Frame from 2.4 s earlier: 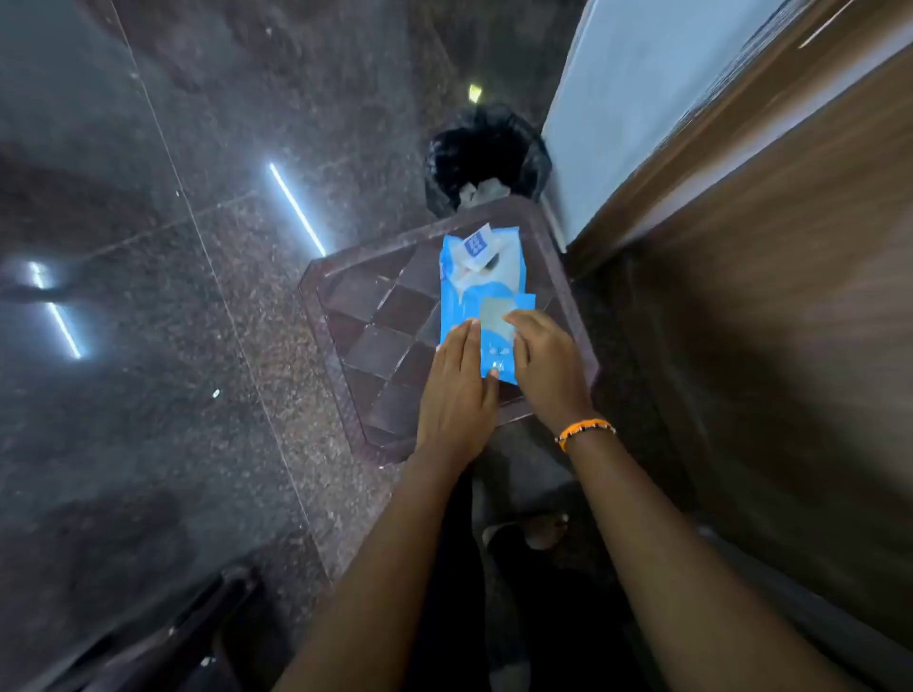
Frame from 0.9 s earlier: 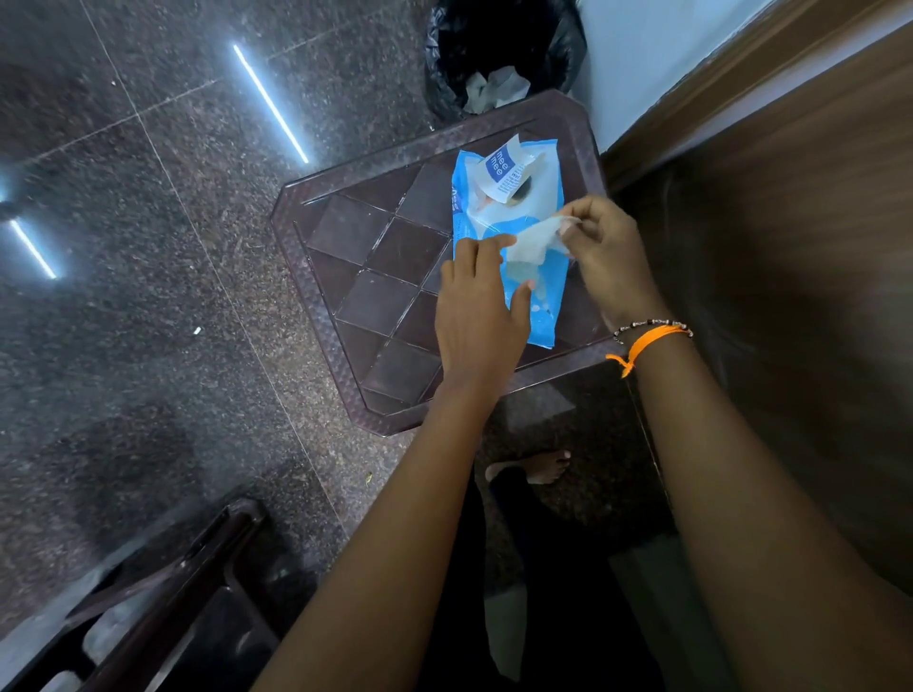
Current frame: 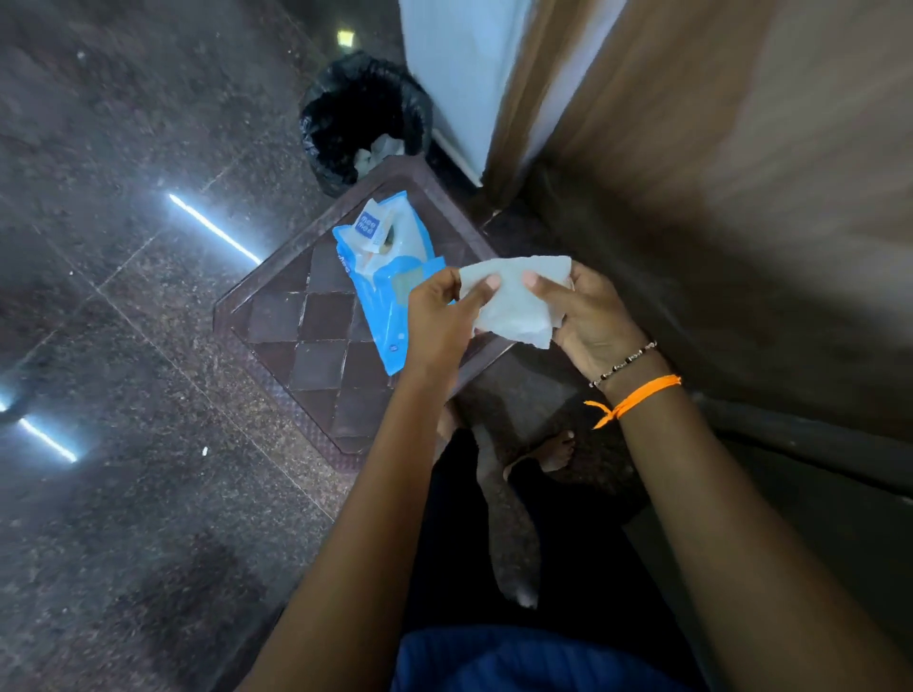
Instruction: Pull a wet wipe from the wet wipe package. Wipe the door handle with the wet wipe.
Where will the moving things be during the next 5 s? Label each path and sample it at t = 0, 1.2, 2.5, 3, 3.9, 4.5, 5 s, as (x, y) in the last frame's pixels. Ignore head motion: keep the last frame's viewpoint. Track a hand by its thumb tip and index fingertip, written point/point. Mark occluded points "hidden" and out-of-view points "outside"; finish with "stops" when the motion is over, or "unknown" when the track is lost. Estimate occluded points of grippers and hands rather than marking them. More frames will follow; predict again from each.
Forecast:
white wet wipe: (516, 297) outside outside outside outside outside outside
left hand: (488, 274)/(487, 273) outside outside outside outside outside outside
right hand: (523, 277)/(516, 268) outside outside outside outside outside outside

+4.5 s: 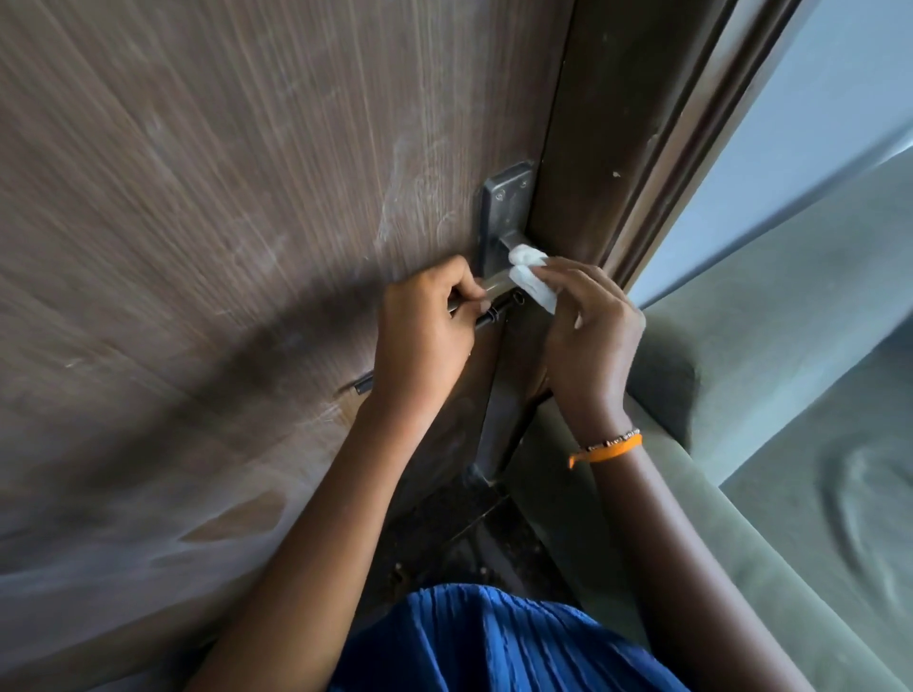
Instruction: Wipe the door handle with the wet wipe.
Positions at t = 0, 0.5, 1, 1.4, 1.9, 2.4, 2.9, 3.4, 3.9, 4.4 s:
white wet wipe: (531, 275) (537, 292) (535, 255) (530, 224) (511, 211) (485, 190) (471, 224) (479, 323) (470, 268) (489, 258)
left hand: (483, 299)/(479, 304) (485, 296)/(484, 288) (485, 297)/(483, 287) (482, 296)/(485, 289) (471, 301)/(481, 289) (482, 296)/(461, 285) (485, 298)/(465, 286) (451, 303)/(449, 297) (446, 315)/(455, 309) (454, 312)/(463, 299)
right hand: (573, 294)/(542, 264) (523, 311)/(527, 289) (501, 285)/(513, 260) (551, 251)/(537, 229) (533, 210)/(522, 192) (507, 201)/(495, 181) (487, 225)/(480, 221) (491, 323)/(491, 310) (462, 298)/(478, 290) (477, 286)/(490, 273)

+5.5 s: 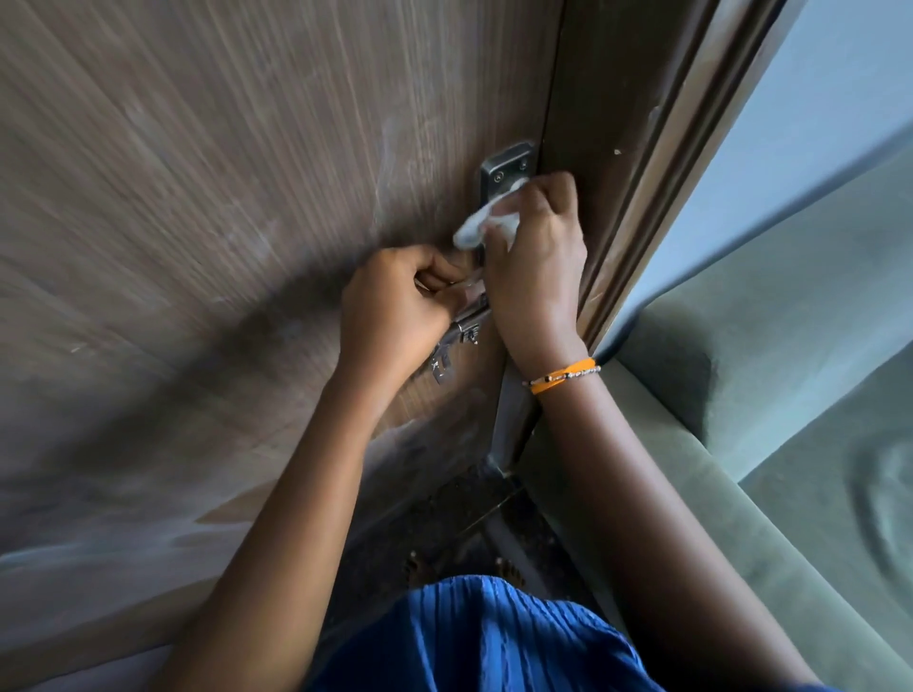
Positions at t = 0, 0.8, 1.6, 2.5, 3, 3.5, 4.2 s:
white wet wipe: (486, 223) (534, 214) hidden (523, 198) (485, 167) (473, 255) (474, 267)
left hand: (482, 287)/(467, 282) (477, 286)/(470, 282) (482, 281)/(481, 271) (497, 274)/(492, 263) (470, 275)/(474, 279) (438, 285)/(458, 289) (445, 284)/(452, 288)
right hand: (505, 227)/(503, 216) (547, 228)/(523, 233) (514, 283)/(512, 261) (546, 207)/(535, 198) (506, 181)/(490, 166) (503, 233)/(475, 238) (471, 284)/(501, 287)

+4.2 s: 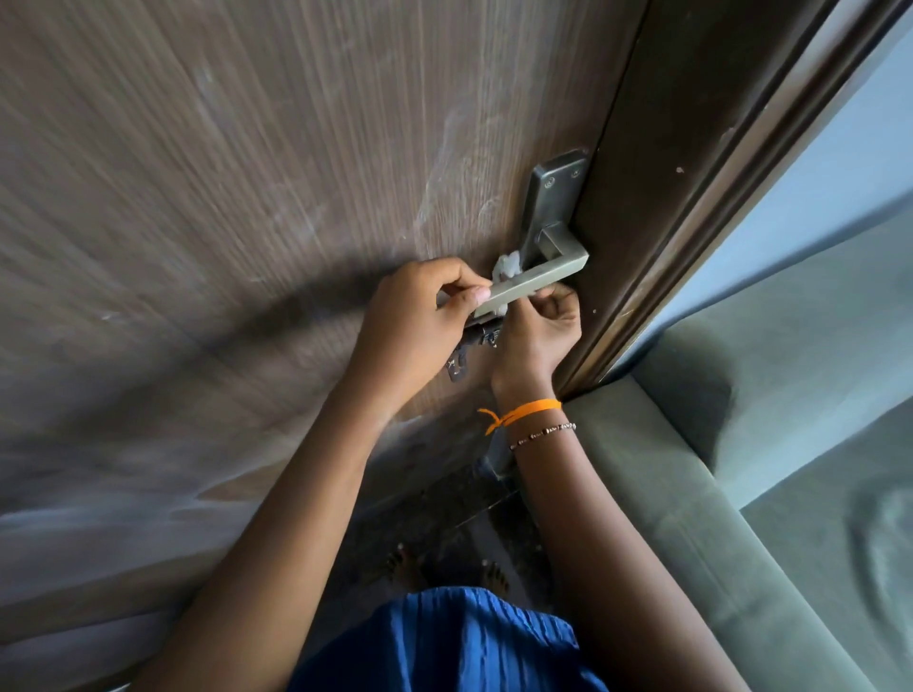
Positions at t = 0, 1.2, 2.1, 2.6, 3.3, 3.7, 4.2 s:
white wet wipe: (506, 270) (526, 148) (497, 141) (497, 227) (593, 290) (496, 232) (509, 242)
left hand: (482, 286)/(487, 291) (501, 293)/(510, 275) (490, 300)/(507, 278) (448, 236)/(470, 228) (478, 294)/(492, 269) (476, 300)/(493, 276) (498, 297)/(497, 283)
right hand: (501, 287)/(533, 293) (543, 177)/(539, 148) (532, 158)/(508, 142) (506, 234)/(491, 230) (599, 300)/(596, 291) (427, 285)/(448, 233) (456, 302)/(468, 267)

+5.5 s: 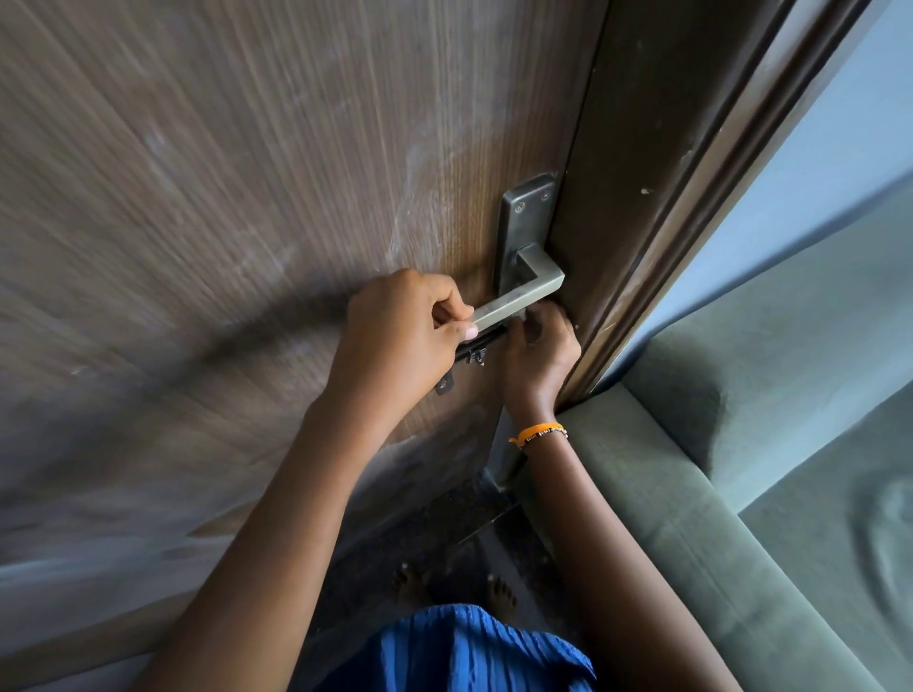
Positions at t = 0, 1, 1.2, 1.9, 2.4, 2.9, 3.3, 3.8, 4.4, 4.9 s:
white wet wipe: hidden (545, 360) (551, 326) hidden hidden hidden (486, 220) (472, 91) (477, 109) (447, 126)
brown wooden door: (257, 271) (288, 237) (283, 240) (241, 199) (242, 180) (246, 169) (234, 163) (194, 143) (189, 134) (187, 135)
metal lever door handle: (524, 294) (535, 266) (527, 260) (482, 214) (476, 205) (473, 200) (465, 194) (441, 167) (433, 153) (425, 147)
left hand: (476, 323)/(470, 321) (541, 265)/(547, 317) (530, 259)/(524, 275) (485, 233)/(481, 277) (470, 228)/(472, 263) (467, 222)/(470, 258) (460, 214)/(469, 249) (453, 161)/(451, 189) (449, 144)/(446, 195) (444, 142)/(437, 190)
right hand: (519, 318)/(519, 314) (550, 367)/(555, 342) (558, 332)/(555, 316) (512, 209)/(535, 240) (516, 213)/(525, 264) (528, 240)/(518, 261) (497, 222)/(472, 214) (477, 83)/(471, 75) (486, 94)/(480, 84) (441, 88)/(426, 78)

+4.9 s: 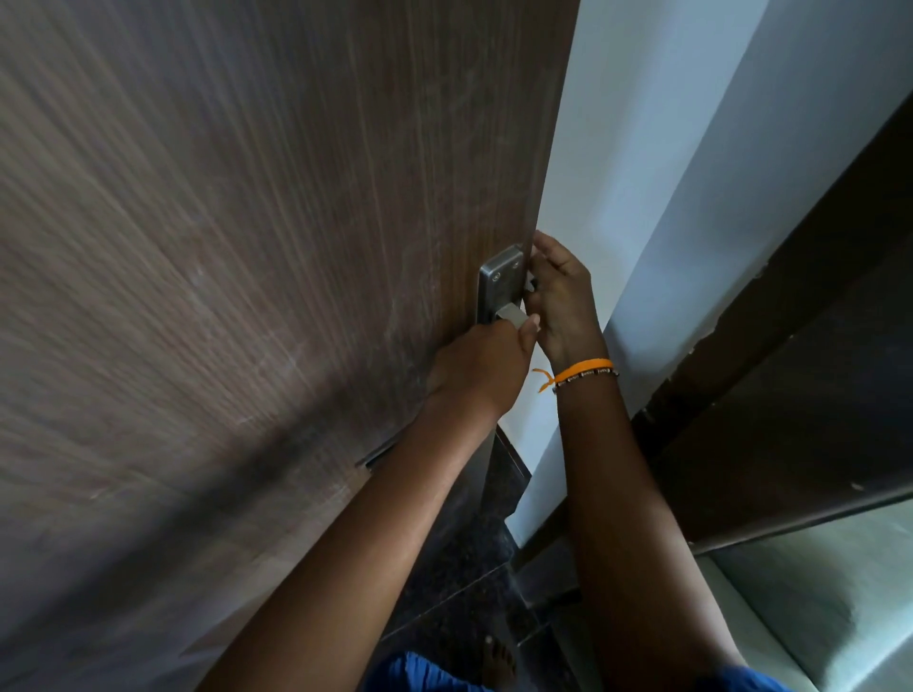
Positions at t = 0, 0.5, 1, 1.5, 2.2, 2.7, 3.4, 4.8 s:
white wet wipe: (531, 282) (531, 270) (522, 294) (528, 270) (531, 291) (535, 294) hidden (683, 567)
brown wooden door: (257, 307) (252, 312) (254, 314) (249, 326) (250, 329) (244, 331) (263, 365) (219, 650)
metal lever door handle: (512, 315) (507, 309) (506, 306) (507, 308) (513, 313) (516, 316) (586, 388) (669, 541)
left hand: (536, 314)/(517, 351) (528, 307)/(506, 341) (526, 305)/(509, 341) (527, 305)/(506, 344) (535, 316)/(509, 353) (539, 311)/(520, 358) (615, 391)/(578, 416) (644, 537)/(597, 553)
right hand: (528, 246)/(512, 234) (529, 250)/(512, 243) (512, 279)/(503, 265) (530, 236)/(516, 230) (526, 259)/(506, 257) (529, 300)/(527, 290) (535, 515)/(512, 524) (700, 566)/(673, 509)

